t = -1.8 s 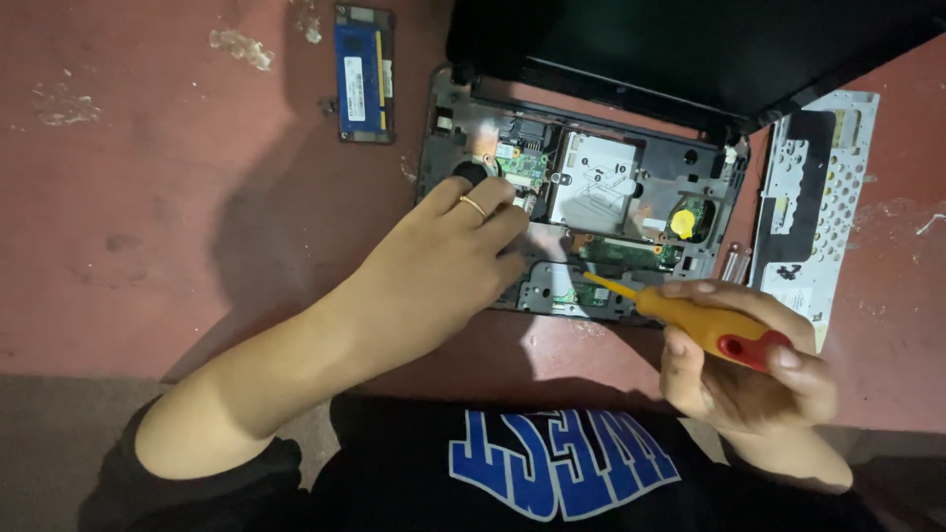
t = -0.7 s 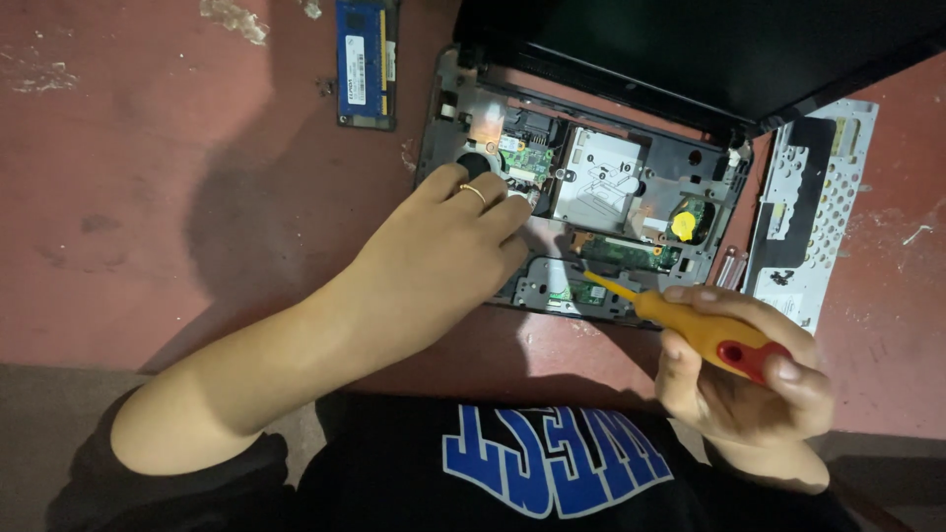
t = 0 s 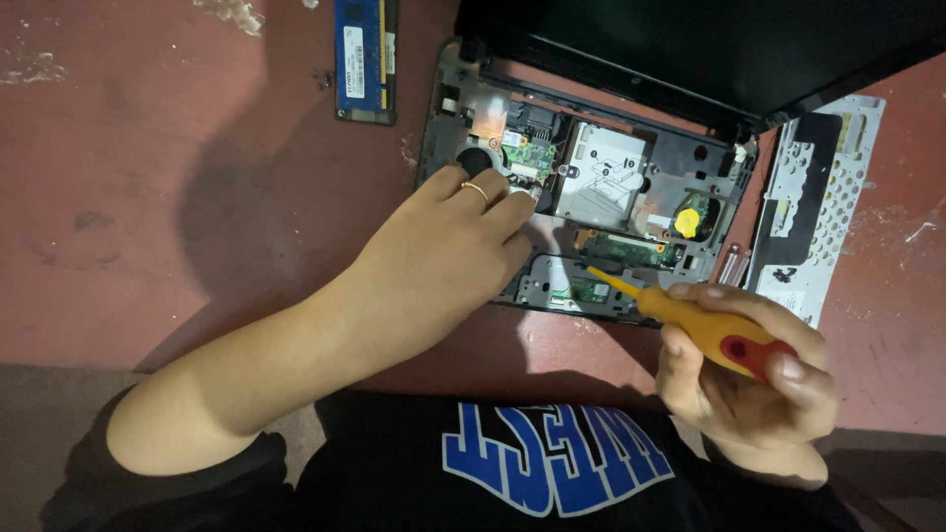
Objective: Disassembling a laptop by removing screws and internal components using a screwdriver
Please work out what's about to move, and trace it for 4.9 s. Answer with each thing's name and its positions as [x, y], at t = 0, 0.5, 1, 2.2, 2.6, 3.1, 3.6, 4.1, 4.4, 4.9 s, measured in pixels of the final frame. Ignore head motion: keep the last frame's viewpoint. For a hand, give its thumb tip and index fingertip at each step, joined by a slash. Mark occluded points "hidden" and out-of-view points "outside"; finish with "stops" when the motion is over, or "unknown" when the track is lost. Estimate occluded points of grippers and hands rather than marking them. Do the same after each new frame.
yellow and red screwdriver: [698, 319] [694, 320] [703, 305] [680, 309] [700, 306] [691, 334] [712, 308] [697, 300] [676, 312] [692, 281]
left hand: [489, 249]/[506, 245] [489, 247]/[503, 247] [463, 258]/[496, 249] [493, 258]/[497, 243] [515, 323]/[540, 212] [517, 326]/[566, 214] [518, 320]/[564, 213] [518, 318]/[566, 210] [521, 314]/[569, 206] [517, 319]/[550, 216]
right hand: [679, 332]/[784, 357] [671, 331]/[776, 358] [677, 296]/[778, 319] [683, 362]/[713, 346] [689, 353]/[736, 337] [685, 376]/[724, 368] [700, 339]/[740, 317] [703, 330]/[731, 315] [670, 347]/[683, 360] [683, 303]/[725, 299]

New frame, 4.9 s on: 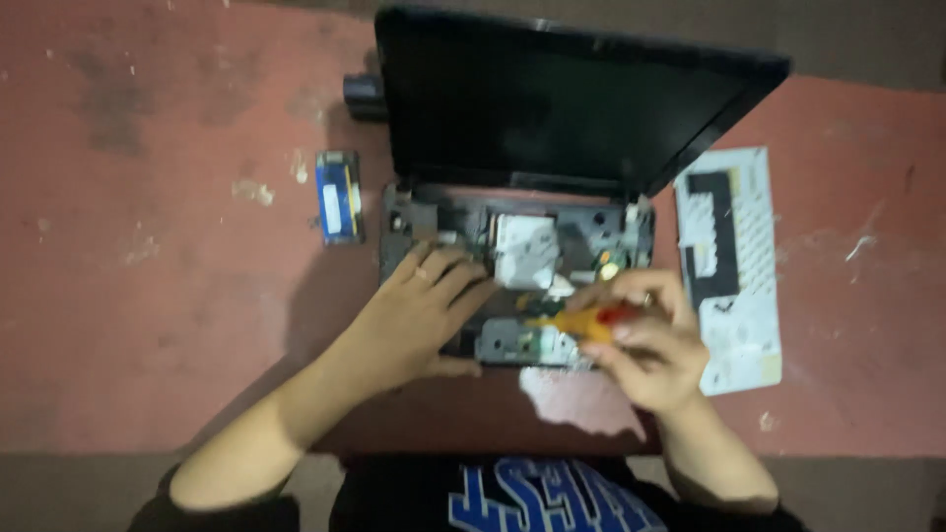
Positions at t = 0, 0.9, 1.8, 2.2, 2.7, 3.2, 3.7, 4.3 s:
yellow and red screwdriver: [582, 322] [563, 357] [581, 344] [585, 320] [598, 336] [595, 342] [597, 341] [582, 336]
right hand: [585, 341]/[603, 333] [540, 418]/[555, 372] [605, 380]/[585, 374] [580, 339]/[607, 295] [600, 342]/[637, 333] [618, 378]/[620, 363] [590, 343]/[647, 363] [597, 367]/[605, 340]

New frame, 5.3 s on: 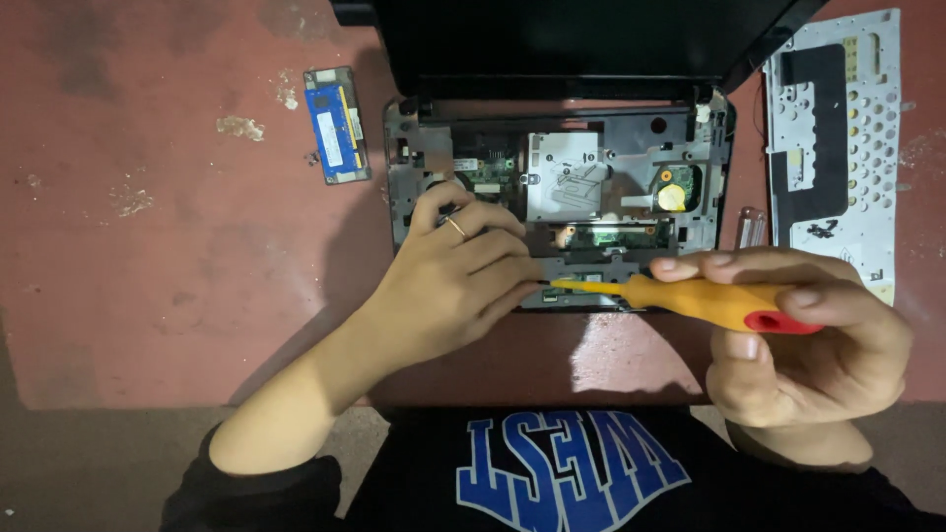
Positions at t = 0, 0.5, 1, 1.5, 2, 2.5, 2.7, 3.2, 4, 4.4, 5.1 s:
yellow and red screwdriver: [687, 299] [627, 317] [586, 333] [577, 338] [591, 339] [565, 322] [571, 315] [525, 321] [572, 320] [553, 311] [547, 360]
left hand: [546, 276]/[541, 273] [465, 276]/[468, 278] [455, 263]/[457, 266] [458, 259]/[463, 261] [447, 267]/[464, 256] [442, 268]/[463, 260] [443, 266]/[465, 260] [437, 267]/[467, 255] [446, 266]/[480, 239] [491, 296]/[505, 259] [552, 337]/[533, 307]
right hand: [739, 325]/[779, 304] [656, 357]/[663, 332] [575, 361]/[594, 363] [570, 354]/[598, 368] [573, 350]/[564, 314] [541, 323]/[581, 305] [551, 305]/[585, 288] [492, 333]/[511, 343] [581, 363]/[581, 361] [554, 374]/[592, 348] [548, 384]/[542, 379]

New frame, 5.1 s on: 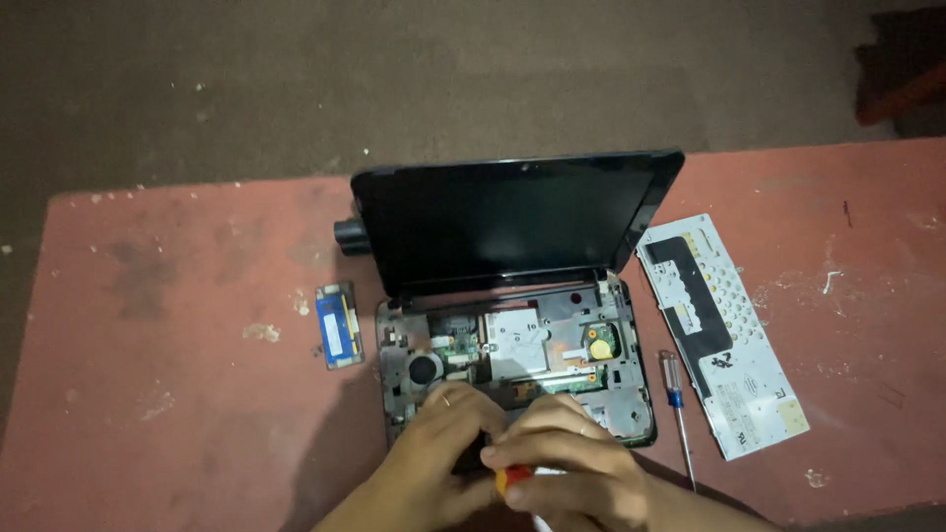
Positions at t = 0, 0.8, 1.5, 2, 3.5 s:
yellow and red screwdriver: [510, 477] [529, 464] hidden hidden [518, 481]
left hand: [519, 468]/[502, 446] [518, 469]/[522, 450] [510, 449]/[522, 449] [505, 473]/[516, 459] [498, 468]/[494, 422]
right hand: [516, 501]/[507, 490] [538, 525]/[523, 492] [541, 491]/[502, 450] [556, 469]/[511, 452] [529, 521]/[524, 501]

